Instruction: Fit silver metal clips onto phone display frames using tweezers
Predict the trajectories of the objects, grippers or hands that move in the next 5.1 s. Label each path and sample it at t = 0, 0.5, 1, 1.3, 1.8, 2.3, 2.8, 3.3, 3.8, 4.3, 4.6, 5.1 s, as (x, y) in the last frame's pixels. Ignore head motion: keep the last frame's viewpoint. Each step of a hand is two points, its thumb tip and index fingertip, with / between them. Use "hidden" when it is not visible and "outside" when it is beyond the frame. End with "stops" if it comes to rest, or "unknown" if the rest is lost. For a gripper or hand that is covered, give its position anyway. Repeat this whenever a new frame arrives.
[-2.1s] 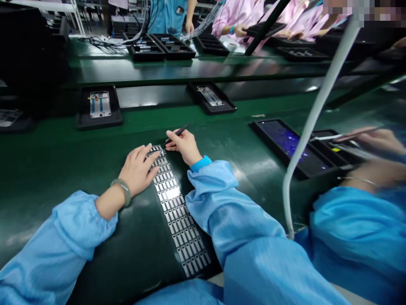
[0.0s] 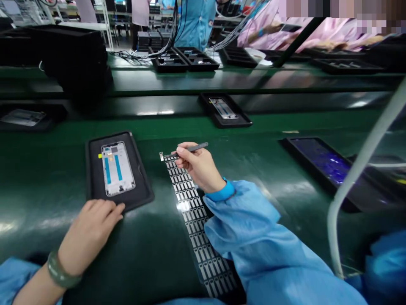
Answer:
black tweezers: (188, 150) (148, 179) (136, 175) (137, 177) (137, 179) (137, 180) (138, 176) (132, 167) (129, 173) (128, 173) (127, 174) (125, 175)
black tray with phone frame: (118, 170) (133, 223) (135, 229) stops
small silver metal clip: (162, 156) (124, 192) (118, 190) stops
left hand: (118, 218)/(127, 207) (123, 250)/(132, 236) (109, 210)/(111, 198) (109, 208)/(112, 196) (110, 210)/(114, 196) (111, 208)/(116, 193) (110, 204)/(117, 190) stops
right hand: (177, 148)/(179, 147) (134, 181)/(139, 180) (121, 178)/(128, 177) (123, 181)/(126, 179) (123, 181)/(126, 179) (123, 183)/(126, 181) (124, 181)/(127, 179) (117, 172)/(121, 169) (118, 178)/(118, 176) (117, 179)/(116, 177) stops

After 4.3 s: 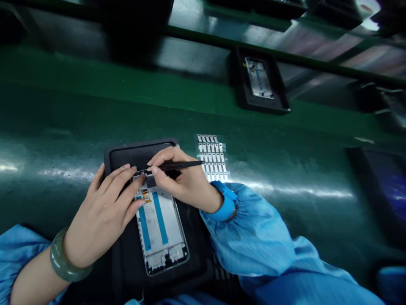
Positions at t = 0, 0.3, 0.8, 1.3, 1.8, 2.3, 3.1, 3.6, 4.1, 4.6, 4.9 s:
black tweezers: (174, 166) (171, 166) (168, 167) (166, 176) (166, 174) (156, 175) (166, 163) (165, 166) (163, 167) (167, 172) (217, 164)
left hand: (140, 199)/(145, 177) (139, 199)/(145, 177) (139, 199)/(145, 176) (144, 208)/(145, 179) (145, 209)/(143, 177) (145, 211)/(142, 177) (145, 210)/(143, 178) (144, 210)/(143, 179) (145, 214)/(146, 186) (150, 216)/(150, 187) (162, 218)/(156, 192)
right hand: (155, 170)/(155, 168) (152, 171)/(152, 167) (150, 171)/(150, 167) (149, 177)/(149, 176) (149, 175)/(149, 174) (145, 173)/(141, 176) (150, 165)/(149, 165) (149, 168)/(148, 169) (148, 171)/(150, 169) (155, 177)/(153, 177) (193, 163)/(193, 161)

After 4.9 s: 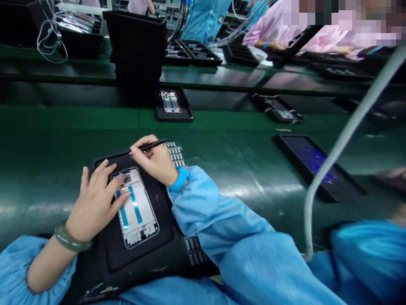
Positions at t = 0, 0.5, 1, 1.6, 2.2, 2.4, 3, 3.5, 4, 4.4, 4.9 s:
black tweezers: (148, 147) (196, 135) (194, 136) (192, 136) (198, 134) (197, 134) (196, 131) (195, 130) (151, 146) (140, 160) (137, 160)
black tray with phone frame: (135, 208) (109, 167) (84, 107) (68, 107) stops
black tray with phone frame: (172, 103) (172, 103) (172, 103) (172, 103) (172, 103) (172, 103) (155, 102) (134, 129) (134, 168) (135, 206) (135, 206)
small silver metal clip: hidden hidden hidden hidden (183, 139) (181, 140) (180, 133) (178, 130) (125, 157) (116, 171) (113, 170)
left hand: (128, 193)/(126, 178) (142, 172)/(138, 169) (125, 133)/(118, 121) (176, 161)/(179, 154) (163, 125)/(161, 111) (173, 146)/(174, 129) (143, 119)/(144, 118) (116, 157)/(120, 155) unknown
right hand: (134, 147)/(136, 147) (188, 132)/(190, 135) (186, 134)/(188, 135) (183, 136)/(185, 135) (194, 129)/(195, 131) (194, 130)/(195, 130) (194, 128)/(195, 129) (191, 126)/(194, 128) (140, 146)/(145, 147) (124, 162)/(133, 161) (122, 164)/(129, 161)

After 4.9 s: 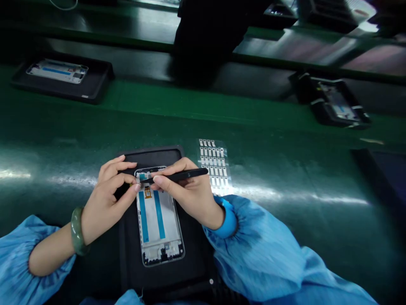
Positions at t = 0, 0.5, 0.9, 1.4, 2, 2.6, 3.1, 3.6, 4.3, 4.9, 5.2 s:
black tweezers: (176, 176) (180, 167) (178, 168) (177, 167) (184, 164) (173, 166) (170, 168) (168, 165) stops
small silver metal clip: (139, 180) (146, 176) (146, 177) (147, 177) (146, 176) stops
left hand: (136, 185)/(138, 184) (139, 192)/(141, 182) (139, 192)/(141, 183) (140, 193)/(144, 183) (142, 193)/(148, 178) (143, 193)/(147, 174) (142, 193)/(146, 174) stops
right hand: (155, 179)/(164, 175) (162, 166)/(171, 166) (159, 169)/(166, 167) (159, 168)/(165, 168) (162, 165)/(168, 162) (155, 170)/(157, 165) (154, 170)/(155, 167) (153, 167)/(152, 166) (152, 166)/(152, 164) stops

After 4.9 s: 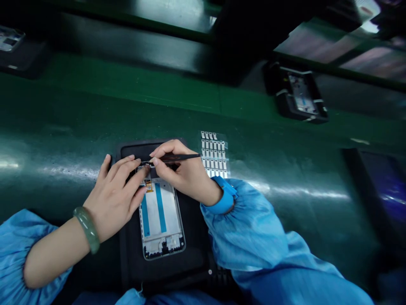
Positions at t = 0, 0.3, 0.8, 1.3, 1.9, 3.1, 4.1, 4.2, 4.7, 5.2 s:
black tweezers: (173, 158) (172, 157) (170, 162) (164, 155) (160, 163) (171, 151) (167, 155) (165, 154) (165, 158) (296, 102)
black tray with phone frame: (160, 211) (160, 211) (160, 211) (160, 211) (160, 211) (160, 211) (160, 211) (160, 211) (160, 211) (168, 207)
white-taped black tray with phone frame: (300, 93) (300, 93) (300, 93) (300, 93) (300, 93) (300, 93) (300, 93) (300, 93) (300, 93) (293, 84)
left hand: (142, 186)/(149, 168) (142, 186)/(148, 169) (142, 186)/(149, 169) (147, 195)/(148, 170) (148, 196)/(147, 171) (145, 194)/(146, 169) (145, 194)/(147, 170) (145, 195)/(147, 170) (144, 197)/(150, 176) (223, 213)/(201, 202)
right hand: (155, 161)/(156, 159) (155, 161)/(155, 158) (153, 163)/(153, 162) (150, 158)/(149, 158) (152, 162)/(149, 163) (153, 155)/(155, 156) (150, 158)/(150, 157) (150, 158)/(150, 157) (150, 162)/(151, 160) (290, 109)/(286, 100)

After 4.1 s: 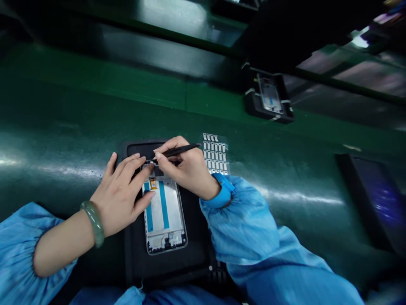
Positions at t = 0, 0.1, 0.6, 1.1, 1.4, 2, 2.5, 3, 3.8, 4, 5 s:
black tweezers: (174, 152) (172, 152) (171, 156) (294, 108) (274, 110) hidden hidden (292, 165) (259, 136) (275, 135) hidden
black tray with phone frame: (164, 208) (164, 208) (164, 208) (171, 204) (154, 179) (119, 62) (95, 51) stops
white-taped black tray with phone frame: (269, 96) (269, 96) (269, 96) (285, 90) (271, 88) (253, 85) (182, 156) (170, 225) (175, 238) stops
small silver metal clip: hidden hidden hidden hidden hidden hidden hidden (248, 145) (227, 140) (239, 135) hidden
left hand: (150, 191)/(153, 168) (150, 191)/(153, 168) (150, 193)/(155, 173) (225, 211)/(204, 200) (193, 183)/(186, 176) (126, 96)/(119, 85) (136, 106)/(133, 91) (152, 162)/(153, 144) (231, 192)/(227, 172) (231, 190)/(229, 173) (168, 178)/(164, 171)
right hand: (157, 155)/(157, 154) (157, 155)/(157, 154) (158, 159)/(158, 157) (288, 115)/(285, 106) (270, 115)/(270, 107) (246, 115)/(242, 107) (201, 197)/(193, 197) (310, 147)/(262, 161) (246, 130)/(249, 133) (264, 128)/(263, 132) unknown

